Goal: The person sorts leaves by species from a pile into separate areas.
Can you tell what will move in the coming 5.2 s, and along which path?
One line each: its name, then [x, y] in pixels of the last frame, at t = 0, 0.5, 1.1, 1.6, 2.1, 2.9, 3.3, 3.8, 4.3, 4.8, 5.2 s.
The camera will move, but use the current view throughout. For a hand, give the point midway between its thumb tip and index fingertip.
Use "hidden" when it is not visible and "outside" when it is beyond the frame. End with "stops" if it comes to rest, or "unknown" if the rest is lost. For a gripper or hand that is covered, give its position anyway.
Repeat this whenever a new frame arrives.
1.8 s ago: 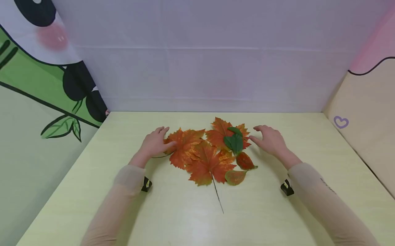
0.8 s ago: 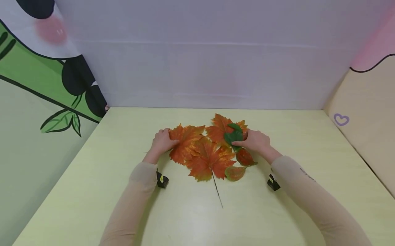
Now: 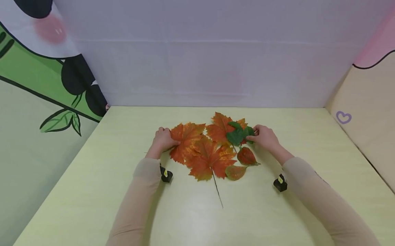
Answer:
small green leaf: [249, 133] [267, 130] [283, 126] [295, 120] [300, 119] [306, 119] [304, 120] stops
right hand: [244, 135] [264, 130] [281, 126] [292, 123] [300, 121] [305, 122] [304, 123] [288, 118] [256, 120] [239, 123] [233, 126]

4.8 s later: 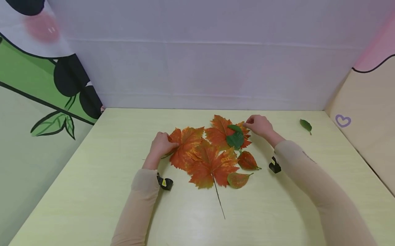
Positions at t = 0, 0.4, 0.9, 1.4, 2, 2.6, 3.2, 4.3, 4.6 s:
small green leaf: [235, 128] [235, 128] [234, 130] [239, 128] [267, 119] [290, 121] [297, 123] [295, 125] [295, 126]
right hand: [239, 125] [233, 129] [232, 133] [237, 129] [263, 121] [286, 123] [293, 126] [276, 122] [263, 127]

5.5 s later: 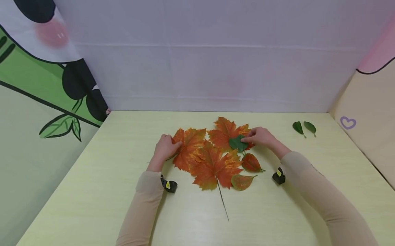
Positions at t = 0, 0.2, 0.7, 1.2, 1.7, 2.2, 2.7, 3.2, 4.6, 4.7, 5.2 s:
small green leaf: [239, 142] [240, 142] [246, 137] [255, 132] [273, 126] [282, 127] [286, 127] stops
right hand: [239, 140] [239, 141] [242, 135] [251, 128] [269, 123] [279, 124] [284, 125] [283, 125] [233, 143] stops

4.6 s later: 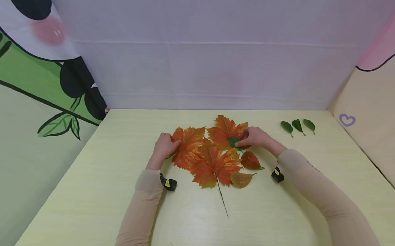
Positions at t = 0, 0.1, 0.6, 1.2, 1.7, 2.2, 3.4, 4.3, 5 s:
small green leaf: [235, 142] [235, 142] [237, 140] [244, 136] [260, 128] [272, 124] stops
right hand: [232, 141] [233, 142] [233, 141] [240, 135] [256, 127] [268, 123] [273, 127] [252, 143] [246, 159]

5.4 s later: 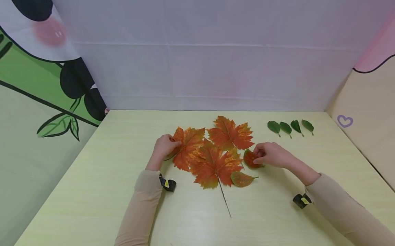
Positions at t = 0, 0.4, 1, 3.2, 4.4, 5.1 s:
small orange-red oval leaf: [252, 159] [254, 158] [274, 149] [318, 143] stops
right hand: [248, 159] [252, 158] [270, 150] [315, 138] [309, 137] [260, 147]

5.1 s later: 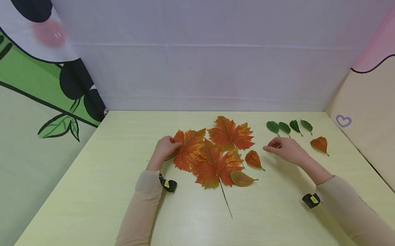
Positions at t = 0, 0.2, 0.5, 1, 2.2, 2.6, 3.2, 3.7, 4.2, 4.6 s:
small orange-red oval leaf: [253, 159] [253, 159] [253, 160] [255, 159] [273, 145] [286, 143] [303, 144] [307, 144] [308, 144] hidden
right hand: [260, 147] [253, 152] [250, 155] [251, 156] [270, 144] [282, 140] [299, 141] [305, 142] [304, 136] [273, 139]

